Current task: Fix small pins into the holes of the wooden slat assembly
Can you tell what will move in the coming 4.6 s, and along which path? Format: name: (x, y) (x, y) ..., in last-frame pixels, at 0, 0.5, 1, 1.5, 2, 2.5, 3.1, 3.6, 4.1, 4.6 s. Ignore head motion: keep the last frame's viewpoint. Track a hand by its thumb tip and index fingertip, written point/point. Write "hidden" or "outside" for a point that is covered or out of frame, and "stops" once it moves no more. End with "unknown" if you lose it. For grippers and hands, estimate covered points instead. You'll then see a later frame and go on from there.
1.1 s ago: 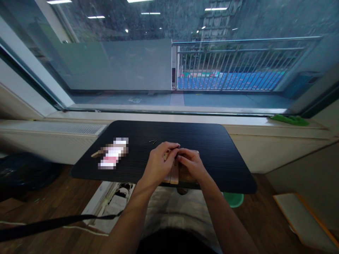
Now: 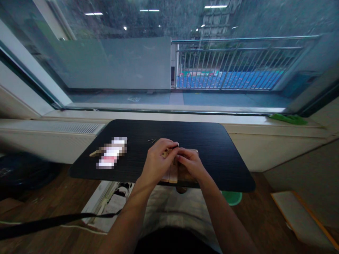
right hand: (174, 157)/(170, 154) (173, 157)/(171, 154) (173, 158)/(172, 154) (177, 153)/(175, 149) (177, 154)/(176, 153) (178, 156)/(177, 155) (178, 156)/(177, 154) (177, 155)/(176, 152) (177, 155)/(172, 155) (174, 155)/(171, 157)

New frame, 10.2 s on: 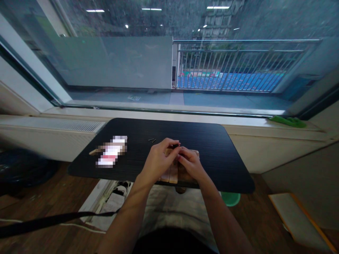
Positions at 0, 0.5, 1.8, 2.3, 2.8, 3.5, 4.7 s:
right hand: (174, 155)/(171, 155) (174, 156)/(172, 156) (176, 156)/(173, 154) (176, 156)/(174, 154) (175, 156)/(173, 156) (175, 155)/(172, 157) (183, 150)/(182, 147)

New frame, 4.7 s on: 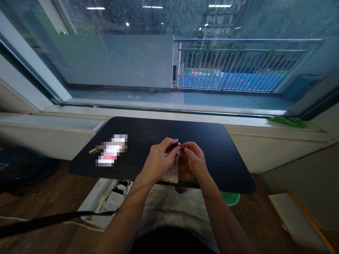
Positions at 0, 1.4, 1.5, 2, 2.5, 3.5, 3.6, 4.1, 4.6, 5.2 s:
stubby black-handled screwdriver: (174, 147) (173, 155) (176, 154) (177, 151) (179, 149) (180, 149) (180, 149) (180, 150) (177, 149) (181, 148)
wooden slat assembly with holes: (173, 169) (173, 169) (173, 169) (173, 169) (173, 169) (173, 169) (173, 169) (173, 169) (166, 164) (170, 161)
left hand: (178, 148)/(180, 142) (179, 156)/(182, 153) (181, 155)/(184, 151) (181, 150)/(185, 146) (184, 133)/(185, 142) (192, 131)/(187, 142) (191, 132)/(187, 143) (189, 135)/(189, 144) (159, 187)/(155, 156) (173, 176)/(169, 152)
right hand: (183, 149)/(183, 147) (182, 149)/(181, 149) (181, 149)/(181, 150) (179, 154)/(174, 152) (177, 154)/(175, 157) (175, 156)/(174, 161) (175, 156)/(174, 162) (175, 156)/(178, 164) (175, 155)/(171, 160) (180, 155)/(177, 159)

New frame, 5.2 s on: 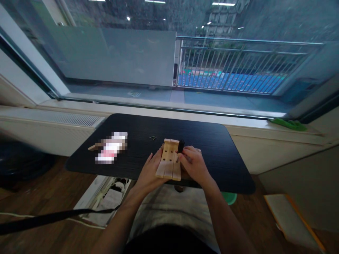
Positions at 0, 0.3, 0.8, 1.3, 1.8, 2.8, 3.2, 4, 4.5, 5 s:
right hand: (179, 154)/(177, 158) (179, 155)/(181, 156) (181, 154)/(176, 135) (179, 147)/(184, 153) (178, 150)/(181, 154) (178, 154)/(179, 153) (177, 153)/(177, 153) (176, 152)/(176, 150) (181, 150)/(176, 150) (179, 157)/(177, 153)

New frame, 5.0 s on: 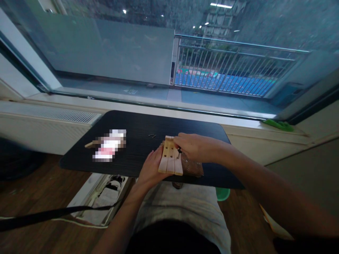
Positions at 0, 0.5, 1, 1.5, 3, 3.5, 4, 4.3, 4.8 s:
left hand: (174, 172)/(167, 146) (174, 171)/(167, 145) (174, 172)/(166, 146) (170, 172)/(164, 146) (167, 170)/(163, 147) stops
right hand: (178, 155)/(175, 151) (176, 149)/(174, 150) (177, 149)/(171, 147) (174, 150)/(169, 146) stops

